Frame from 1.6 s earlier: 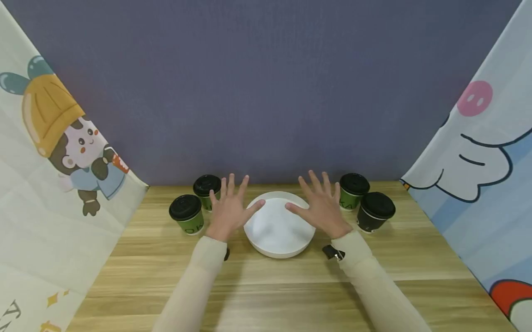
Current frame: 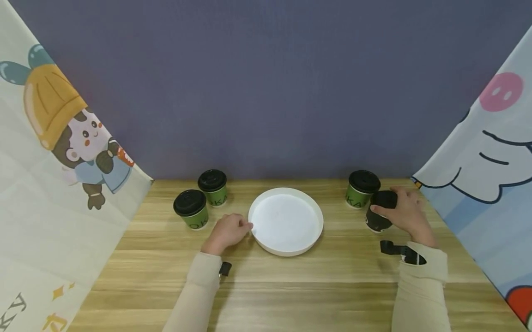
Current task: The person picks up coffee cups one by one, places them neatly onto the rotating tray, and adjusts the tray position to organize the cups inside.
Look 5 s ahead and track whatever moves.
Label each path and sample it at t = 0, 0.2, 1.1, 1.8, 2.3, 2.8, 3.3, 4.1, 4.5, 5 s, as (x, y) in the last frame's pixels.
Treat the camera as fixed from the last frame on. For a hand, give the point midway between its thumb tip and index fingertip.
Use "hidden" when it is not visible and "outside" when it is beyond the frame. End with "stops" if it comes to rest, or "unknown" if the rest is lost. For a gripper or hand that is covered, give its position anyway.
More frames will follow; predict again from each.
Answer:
black coffee cup with lid: (382, 210) (382, 210) (375, 204) (339, 199) (314, 203) (290, 213) (278, 216) (271, 215) stops
right hand: (389, 196) (389, 198) (382, 189) (343, 188) (315, 195) (288, 207) (275, 214) (272, 211) (272, 211) (291, 197)

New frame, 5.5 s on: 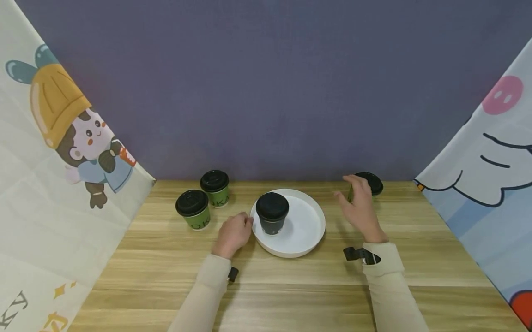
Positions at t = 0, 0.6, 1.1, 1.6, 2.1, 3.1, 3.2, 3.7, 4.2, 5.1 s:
green coffee cup with black lid: (367, 188) (363, 190) (363, 191) (360, 195) (361, 196) (359, 197) (359, 197) (359, 197) (358, 199) (354, 193)
right hand: (343, 185) (372, 188) (370, 187) (366, 188) (367, 188) (365, 187) (365, 188) (365, 189) (364, 190) (362, 184)

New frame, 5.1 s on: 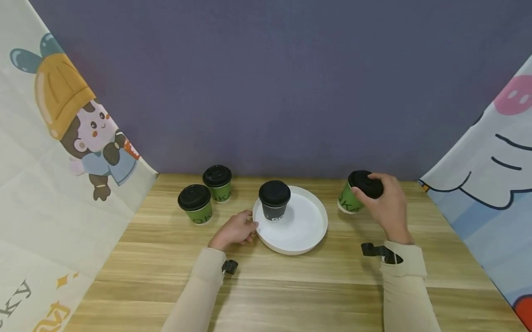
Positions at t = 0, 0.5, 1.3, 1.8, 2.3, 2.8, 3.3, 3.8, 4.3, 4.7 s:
black coffee cup with lid: (274, 200) (276, 198) (277, 197) (277, 196) (278, 194) (279, 193) stops
green coffee cup with black lid: (358, 192) (347, 191) (332, 195) (326, 197) (317, 202) (308, 206) (295, 213) (288, 218) (282, 221) (277, 222)
right hand: (366, 183) (355, 184) (337, 192) (331, 195) (320, 200) (310, 205) (297, 212) (289, 216) (281, 221) (276, 222)

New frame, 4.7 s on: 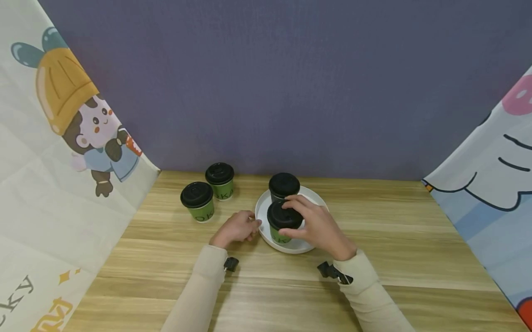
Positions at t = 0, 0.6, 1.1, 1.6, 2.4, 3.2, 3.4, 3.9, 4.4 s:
green coffee cup with black lid: (283, 221) (280, 219) (278, 219) (278, 218) (276, 216) (275, 212) (274, 211) (273, 210) (271, 208)
left hand: (261, 226) (261, 223) (260, 220) (259, 216) (258, 221) (258, 214) (257, 212) (246, 192) (209, 179)
right hand: (282, 221) (279, 220) (278, 220) (287, 209) (328, 198) (331, 202) (331, 203) (330, 205) (331, 208)

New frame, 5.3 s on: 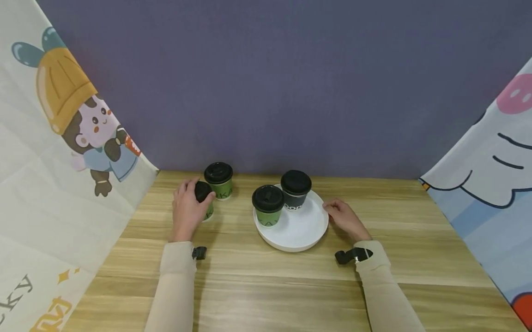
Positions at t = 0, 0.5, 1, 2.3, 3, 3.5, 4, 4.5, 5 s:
black coffee cup with lid: (295, 189) (299, 190) (300, 191) (305, 191) (306, 195) (307, 196) (309, 197) (309, 201) (309, 203)
green coffee cup with black lid: (268, 205) (268, 200) (268, 198) (271, 192) (273, 190) (273, 190) (276, 188) stops
green coffee cup with black lid: (199, 200) (201, 200) (201, 200) (218, 199) (228, 196) (237, 196) (245, 194) (251, 197) (260, 203)
left hand: (207, 185) (207, 185) (206, 186) (219, 185) (229, 184) (239, 185) (248, 185) (255, 189) (264, 196)

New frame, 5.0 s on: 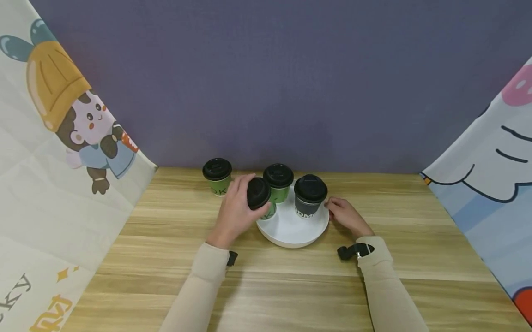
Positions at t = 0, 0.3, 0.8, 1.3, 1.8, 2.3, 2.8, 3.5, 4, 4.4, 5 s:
black coffee cup with lid: (309, 196) (311, 194) (311, 195) (311, 196) (311, 196) (311, 200) (311, 201) (307, 205) stops
green coffee cup with black lid: (278, 183) (281, 179) (282, 178) (284, 178) (285, 178) (289, 177) (291, 177) (296, 177) (295, 177) (298, 176) (300, 178)
green coffee cup with black lid: (261, 197) (268, 199) (271, 202) (271, 200) (272, 198) (266, 194) (267, 192) (267, 188) (267, 188) (270, 186) (271, 185)
left hand: (264, 190) (272, 192) (278, 195) (279, 194) (280, 195) (249, 179) (235, 179) (228, 164) stops

